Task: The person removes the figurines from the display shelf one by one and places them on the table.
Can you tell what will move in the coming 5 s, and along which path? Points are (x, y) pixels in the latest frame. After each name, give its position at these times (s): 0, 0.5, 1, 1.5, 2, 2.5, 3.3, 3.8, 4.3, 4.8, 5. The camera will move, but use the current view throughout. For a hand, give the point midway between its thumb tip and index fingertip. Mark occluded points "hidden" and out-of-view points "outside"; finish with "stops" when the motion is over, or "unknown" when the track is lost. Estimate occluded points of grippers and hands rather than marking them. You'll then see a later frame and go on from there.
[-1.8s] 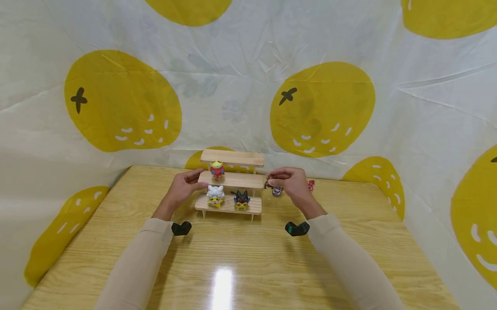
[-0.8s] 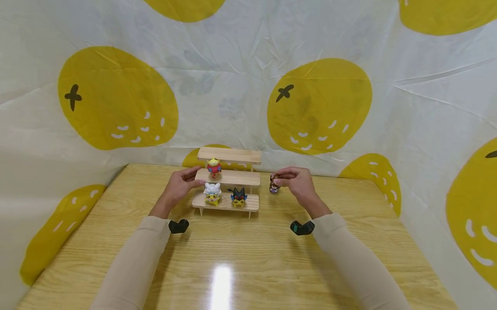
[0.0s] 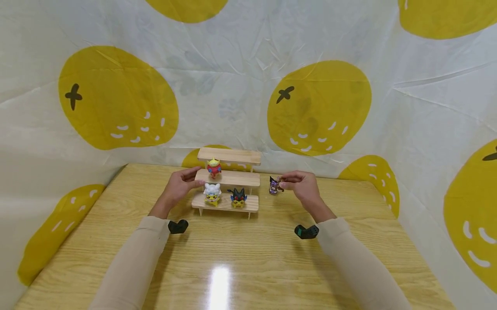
small brown figurine: (280, 187) (284, 187) (287, 188) (290, 190) (293, 190) (296, 192) (300, 193) (302, 194) stops
right hand: (285, 180) (289, 181) (293, 182) (296, 183) (299, 185) (302, 186) (306, 188) (308, 188) stops

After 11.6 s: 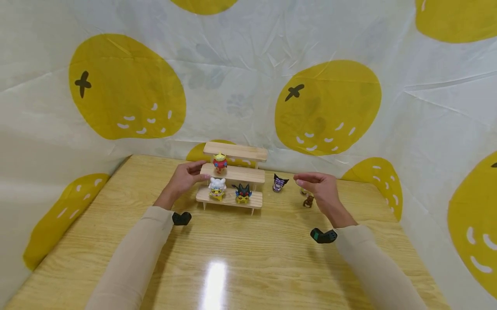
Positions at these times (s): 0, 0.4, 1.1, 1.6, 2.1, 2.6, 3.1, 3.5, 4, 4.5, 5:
right hand: (302, 179) (288, 174) (269, 168) (258, 166) (249, 164) (240, 163) (231, 160) (225, 160) (221, 159) (221, 159) (225, 158)

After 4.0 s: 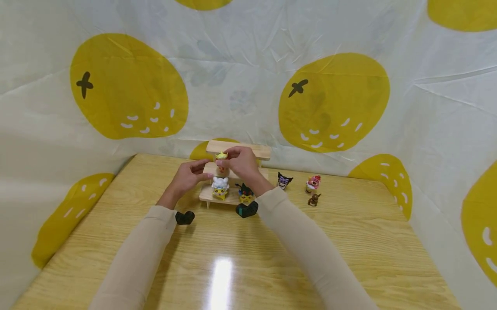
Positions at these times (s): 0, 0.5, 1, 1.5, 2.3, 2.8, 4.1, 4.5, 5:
red figurine with yellow top: (222, 163) (222, 162) (225, 161) (230, 161) (244, 162) (257, 165) (279, 170) (282, 172) (285, 176)
right hand: (223, 158) (223, 158) (227, 156) (233, 155) (247, 157) (261, 159) (283, 163) (287, 166) (290, 170)

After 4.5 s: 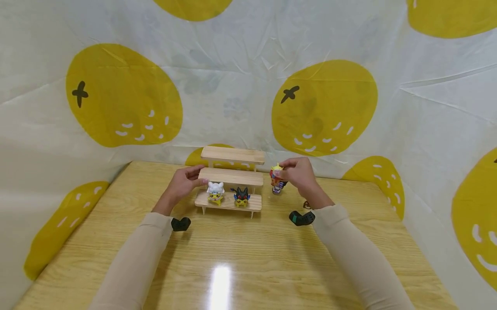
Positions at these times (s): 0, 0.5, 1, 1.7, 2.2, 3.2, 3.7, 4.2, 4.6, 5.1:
red figurine with yellow top: (276, 176) (280, 179) (280, 183) (281, 188) (281, 189) stops
right hand: (281, 170) (284, 174) (284, 179) (286, 183) (286, 185) stops

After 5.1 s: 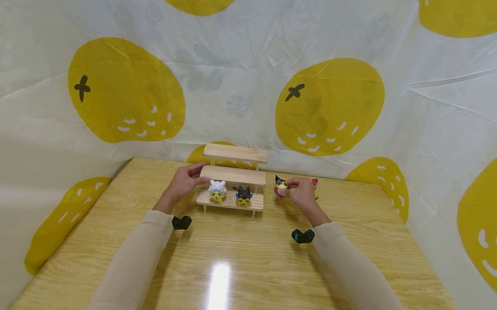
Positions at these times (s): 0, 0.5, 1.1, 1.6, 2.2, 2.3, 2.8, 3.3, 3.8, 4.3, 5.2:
red figurine with yellow top: (281, 191) (281, 192) (282, 193) (281, 194) (281, 195) (280, 195) (281, 195) (281, 195) (278, 197) (278, 197) (265, 225)
right hand: (286, 188) (286, 188) (286, 190) (286, 190) (285, 191) (285, 191) (285, 193) (289, 191) (287, 187) (273, 203) (270, 235)

